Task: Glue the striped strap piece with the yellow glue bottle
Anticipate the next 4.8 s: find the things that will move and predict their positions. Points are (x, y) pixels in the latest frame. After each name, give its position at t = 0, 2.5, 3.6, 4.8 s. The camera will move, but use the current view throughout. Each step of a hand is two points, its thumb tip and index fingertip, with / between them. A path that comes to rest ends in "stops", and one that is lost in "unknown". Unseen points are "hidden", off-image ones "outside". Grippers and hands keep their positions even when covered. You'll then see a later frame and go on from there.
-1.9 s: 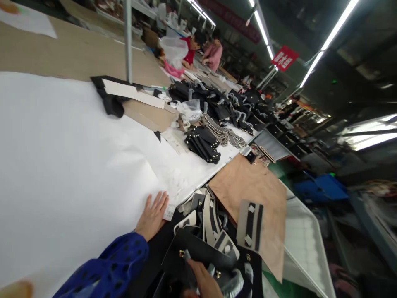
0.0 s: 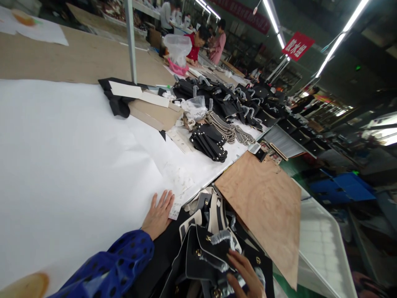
black bag panels with wrapped handles: (217, 261) outside stops
left hand: (174, 214)/(174, 196) outside unknown

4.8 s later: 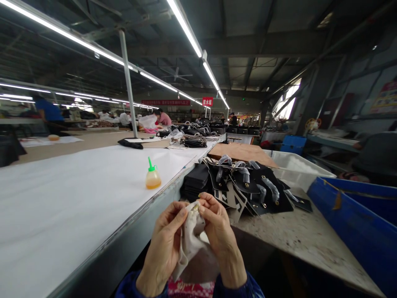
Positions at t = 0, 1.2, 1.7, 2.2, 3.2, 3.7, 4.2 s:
off-white cloth rag: (194, 242) (175, 243) (179, 248) (182, 264) (176, 250) (190, 265) (191, 280)
left hand: (192, 208)/(187, 210) (165, 211)/(174, 216) (187, 217)/(187, 212) (190, 223)/(188, 237) (178, 233)/(173, 244) (192, 225)/(182, 247) (189, 224)/(192, 242)
right hand: (199, 205)/(200, 196) (186, 218)/(181, 224) (190, 213)/(185, 218) (192, 224)/(187, 235) unknown

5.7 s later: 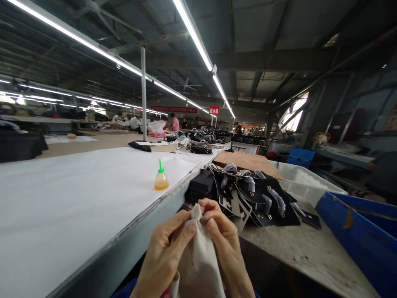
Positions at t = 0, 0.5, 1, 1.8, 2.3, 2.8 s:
off-white cloth rag: (198, 261) (195, 260) (202, 274) (196, 250) (199, 229) (214, 151)
left hand: (199, 219)/(203, 217) (192, 217)/(195, 224) (201, 225)/(203, 238) (181, 201)/(180, 206) (149, 194)/(146, 191) (146, 195)/(144, 197)
right hand: (208, 219)/(202, 224) (203, 225)/(192, 216) (212, 218)/(203, 237) outside/(204, 213) (199, 233)/(195, 209) (219, 161)/(219, 160)

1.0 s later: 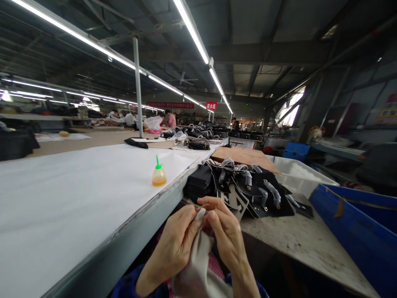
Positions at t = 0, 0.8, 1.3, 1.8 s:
off-white cloth rag: (200, 263) (194, 241) (197, 222) (211, 145)
left hand: (199, 217)/(201, 229) (178, 195)/(178, 200) (146, 189)/(143, 187) (144, 190)/(142, 193)
right hand: (210, 210)/(201, 229) (219, 286)/(201, 206) (197, 225)/(193, 203) (216, 155)/(216, 154)

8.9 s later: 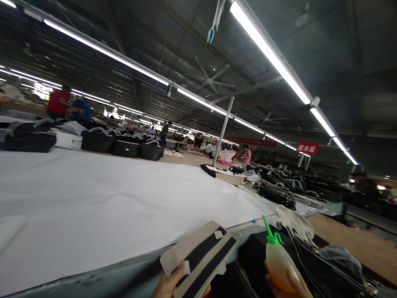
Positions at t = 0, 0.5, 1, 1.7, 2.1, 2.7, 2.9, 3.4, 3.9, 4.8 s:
beige strap piece with black stripes: hidden (244, 252) (266, 279) outside outside outside outside outside outside outside
yellow glue bottle with green nozzle: hidden hidden outside (322, 287) (318, 287) outside outside outside outside outside

